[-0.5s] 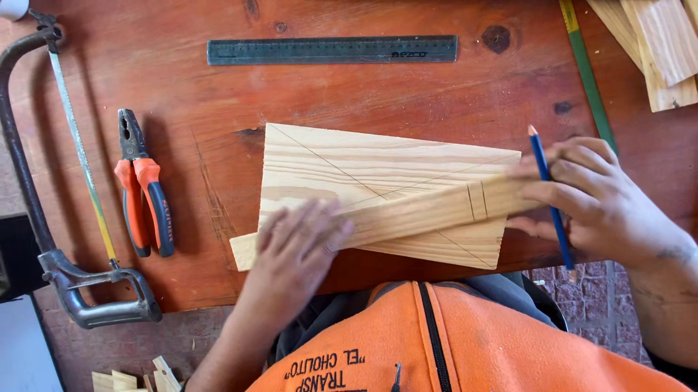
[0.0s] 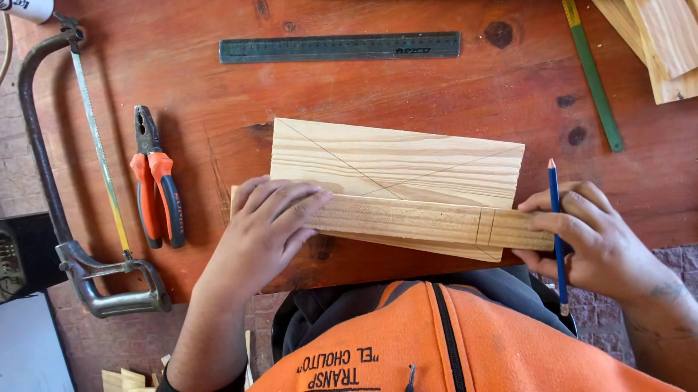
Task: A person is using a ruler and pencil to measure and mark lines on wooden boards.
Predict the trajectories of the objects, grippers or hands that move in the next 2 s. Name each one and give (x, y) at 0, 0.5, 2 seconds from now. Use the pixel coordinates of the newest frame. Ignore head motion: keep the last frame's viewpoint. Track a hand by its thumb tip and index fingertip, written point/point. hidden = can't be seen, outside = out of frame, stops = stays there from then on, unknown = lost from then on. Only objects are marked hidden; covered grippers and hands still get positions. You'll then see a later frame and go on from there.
blue pencil: (558, 236) (558, 218) (576, 200)
wide wooden board with pencilled X: (393, 189) (391, 182) (390, 175)
left hand: (315, 225)/(327, 197) (318, 226)/(301, 178) (318, 238)/(298, 208)
right hand: (516, 249)/(528, 222) (518, 236)/(528, 204) (534, 208)/(544, 184)

